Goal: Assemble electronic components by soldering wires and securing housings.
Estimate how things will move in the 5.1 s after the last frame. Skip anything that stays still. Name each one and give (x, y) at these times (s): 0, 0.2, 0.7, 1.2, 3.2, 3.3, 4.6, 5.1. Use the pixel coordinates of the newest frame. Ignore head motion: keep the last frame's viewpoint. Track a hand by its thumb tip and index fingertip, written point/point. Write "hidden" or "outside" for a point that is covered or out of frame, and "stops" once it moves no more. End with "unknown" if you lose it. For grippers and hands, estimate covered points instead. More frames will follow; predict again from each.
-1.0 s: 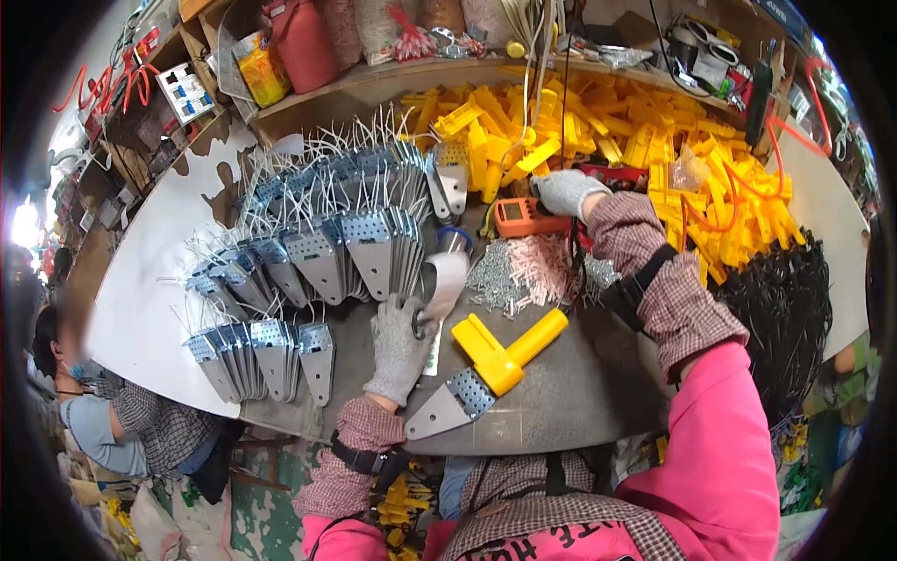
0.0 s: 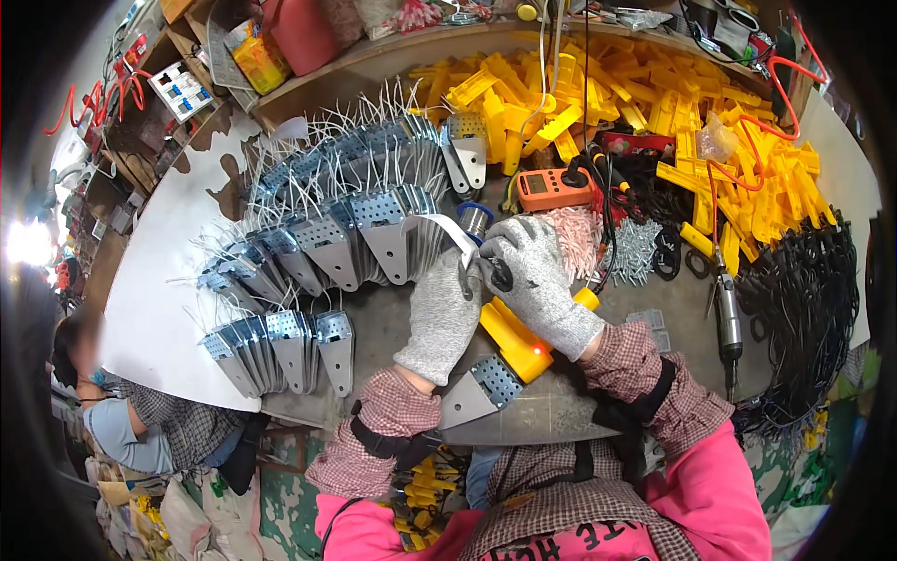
white sheet of green round stickers: (453, 236) (458, 242) (456, 268) (459, 266) (464, 296) (464, 296) (477, 307) (477, 307)
left hand: (475, 268)/(465, 256) (473, 267)/(467, 259) (460, 303)/(428, 268) (478, 277)/(470, 265) (468, 254)/(468, 265) (467, 254)/(463, 263) (501, 441)/(483, 393) (517, 430)/(516, 387)
right hand: (487, 271)/(489, 254) (492, 260)/(498, 251) (503, 275)/(502, 261) (487, 275)/(492, 260) (494, 275)/(487, 255) (494, 276)/(486, 255) (509, 314)/(509, 317) (563, 167)/(553, 160)

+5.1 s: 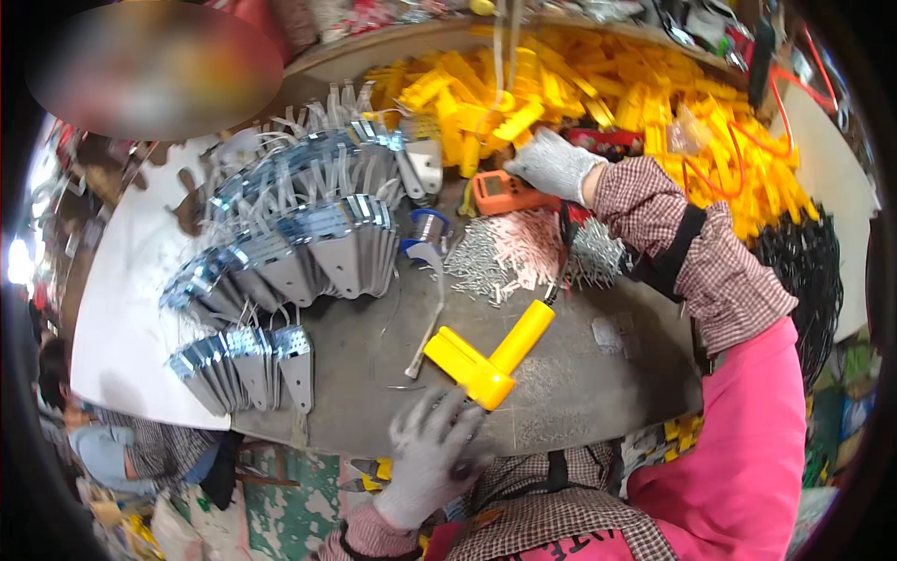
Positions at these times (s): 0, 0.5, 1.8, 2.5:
yellow-handled tool with metal blade and cord: (484, 381) (437, 478) hidden hidden
triangular metal plate with white wires: (294, 363) (294, 363) (322, 394) (562, 388)
left hand: (480, 447)/(475, 405) (472, 469)/(456, 460) (300, 381)/(311, 342) (373, 471)/(354, 457)

